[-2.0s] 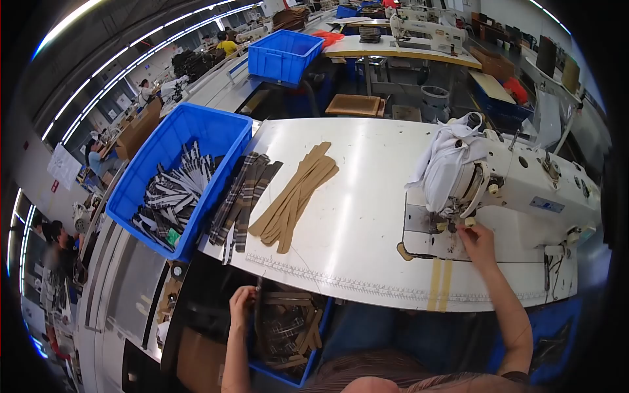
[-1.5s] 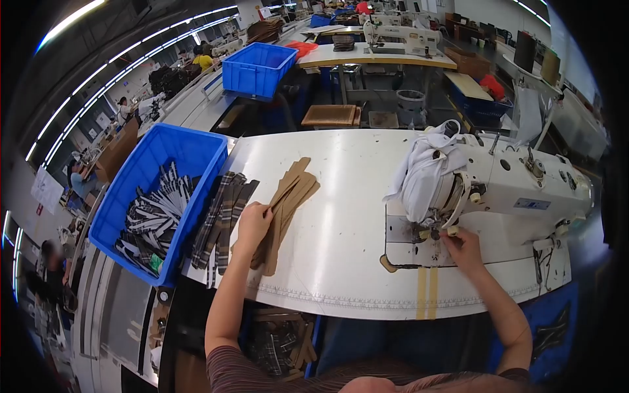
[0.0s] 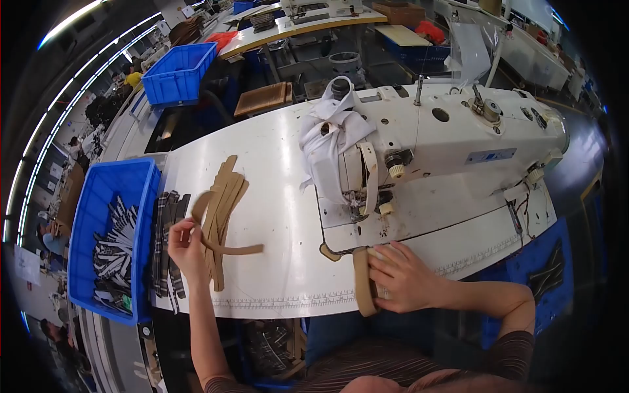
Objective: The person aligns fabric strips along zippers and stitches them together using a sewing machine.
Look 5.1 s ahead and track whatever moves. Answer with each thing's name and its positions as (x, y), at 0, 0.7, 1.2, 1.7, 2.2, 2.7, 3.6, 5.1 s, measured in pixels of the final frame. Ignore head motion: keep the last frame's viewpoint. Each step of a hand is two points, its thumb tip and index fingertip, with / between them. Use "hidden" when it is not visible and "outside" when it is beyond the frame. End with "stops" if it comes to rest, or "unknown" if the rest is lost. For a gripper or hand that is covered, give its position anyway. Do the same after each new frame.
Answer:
tan fabric strip: (363, 281) (359, 272) (361, 273) (356, 288) (356, 286) (369, 279) (359, 267) (352, 259)
tan fabric strip: (208, 241) (209, 226) stops
dark metal-toothed zipper: hidden hidden hidden hidden (551, 272) (480, 191) (391, 268) (363, 269)
left hand: (202, 228)/(196, 224) (328, 227)/(333, 222) (346, 237)/(354, 217) (348, 237)/(355, 223) (345, 237)/(354, 223) (430, 244)/(435, 242) (377, 322)/(368, 306) (343, 240)/(346, 230)
right hand: (374, 299)/(365, 266) (359, 269)/(353, 234) (385, 291)/(385, 276) (523, 256)/(526, 252) (553, 270)/(550, 278) (483, 247)/(490, 224) (402, 232)/(395, 212) (368, 235)/(357, 223)

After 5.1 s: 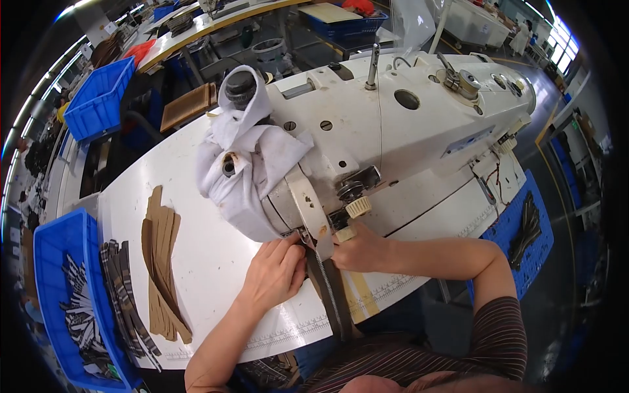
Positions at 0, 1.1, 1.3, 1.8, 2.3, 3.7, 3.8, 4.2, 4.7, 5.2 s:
tan fabric strip: (316, 282) (312, 271) (312, 268) (315, 278) stops
dark metal-toothed zipper: (331, 290) (327, 282) (327, 280) (327, 287) (333, 318) (336, 296) (336, 296) (334, 292) (339, 295) (337, 289)
plaid fabric strip: hidden hidden (123, 275) (118, 273) (166, 289) (317, 312) (317, 311) (315, 299) (322, 301) (315, 299)
left hand: (300, 263)/(300, 253) (133, 281)/(116, 283) (129, 281)/(118, 281) (121, 285)/(114, 285) (156, 307)/(150, 297) (293, 264)/(303, 239) (291, 264)/(303, 238) (292, 256)/(301, 237) (296, 260)/(305, 241) (290, 251)/(295, 238)
right hand: (327, 250)/(312, 241) (334, 240)/(323, 243) (336, 240)/(326, 244) (336, 249)/(329, 252) (275, 304)/(264, 282) (323, 270)/(328, 246) (323, 271)/(326, 246) (326, 273)/(320, 245) (327, 271)/(326, 249) (336, 235)/(337, 223)

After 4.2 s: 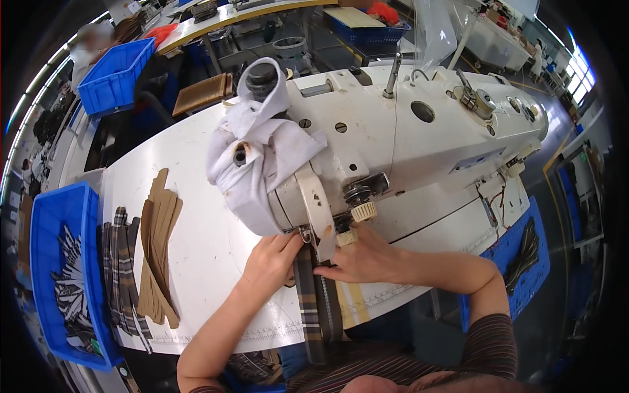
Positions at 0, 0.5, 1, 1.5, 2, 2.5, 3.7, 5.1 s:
tan fabric strip: (310, 279) (310, 279) (310, 279) (310, 279) (325, 298) (325, 307) hidden hidden
dark metal-toothed zipper: (327, 295) (332, 298) (330, 292) (325, 285) (330, 300) (331, 293) (335, 286) (310, 262)
plaid fabric strip: (308, 300) (314, 303) (307, 299) (297, 285) (308, 294) (308, 294) (322, 290) hidden
left hand: (290, 254)/(301, 236) (293, 258)/(305, 240) (288, 249)/(295, 237) (315, 345)/(313, 343) (333, 341)/(340, 341) (333, 356)/(342, 354) (312, 262)/(313, 245) (301, 261)/(303, 251)
right hand: (322, 274)/(320, 246) (323, 273)/(324, 251) (336, 238)/(339, 227) (348, 343)/(329, 332) (357, 349)/(346, 344) (360, 347)/(349, 346) (358, 344)/(347, 336) (331, 265)/(323, 258)

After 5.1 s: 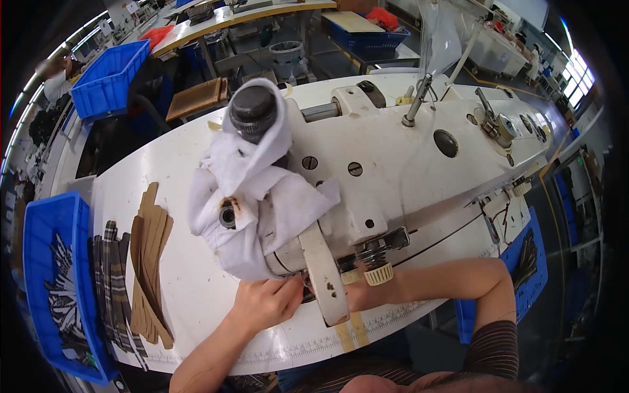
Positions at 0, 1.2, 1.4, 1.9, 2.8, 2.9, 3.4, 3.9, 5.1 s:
tan fabric strip: (140, 283) (140, 283) (140, 283) (140, 283) (140, 283) (140, 283) (245, 322) (311, 322) (310, 315)
dark metal-toothed zipper: (309, 291) (297, 252) (297, 252) (314, 290) (348, 360) (310, 341) (352, 311) (354, 309) (321, 317)
plaid fabric strip: hidden hidden hidden hidden (363, 363) (320, 343) (368, 319) (368, 314) (335, 317)
left hand: (299, 287)/(301, 277) (290, 279)/(301, 268) (289, 279)/(302, 269) (274, 267)/(285, 253) (296, 351)/(310, 350) (222, 323)/(216, 319) (238, 306)/(221, 304) (298, 305)/(295, 276) (300, 292)/(301, 275)
right hand: (331, 291)/(323, 284) (334, 270)/(321, 264) (336, 268)/(324, 263) (343, 254)/(337, 250) (280, 335)/(262, 321) (306, 337)/(291, 330) (363, 313)/(358, 310) (359, 305)/(347, 285) (335, 284)/(317, 275)

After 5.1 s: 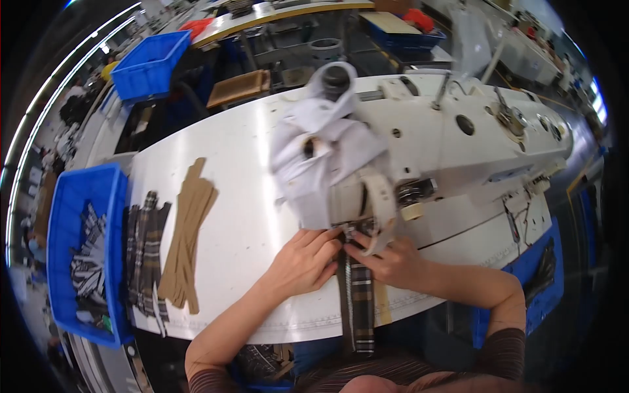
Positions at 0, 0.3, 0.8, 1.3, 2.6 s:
tan fabric strip: (341, 285) (332, 253) (327, 277) (327, 277) hidden
dark metal-toothed zipper: (349, 293) (352, 286) (347, 300) (349, 304) (348, 305)
plaid fabric strip: (363, 293) (364, 287) (358, 304) stops
plaid fabric strip: hidden hidden (136, 237) (288, 250) (334, 309)
left hand: (334, 263)/(337, 246) (163, 236)/(162, 234) (132, 245)/(127, 244) (245, 298)/(248, 284) (320, 258)/(340, 234)
right hand: (366, 259)/(352, 247) (382, 249)/(361, 244) (363, 271)/(345, 273) (277, 270)/(276, 270) (353, 268)/(362, 244)

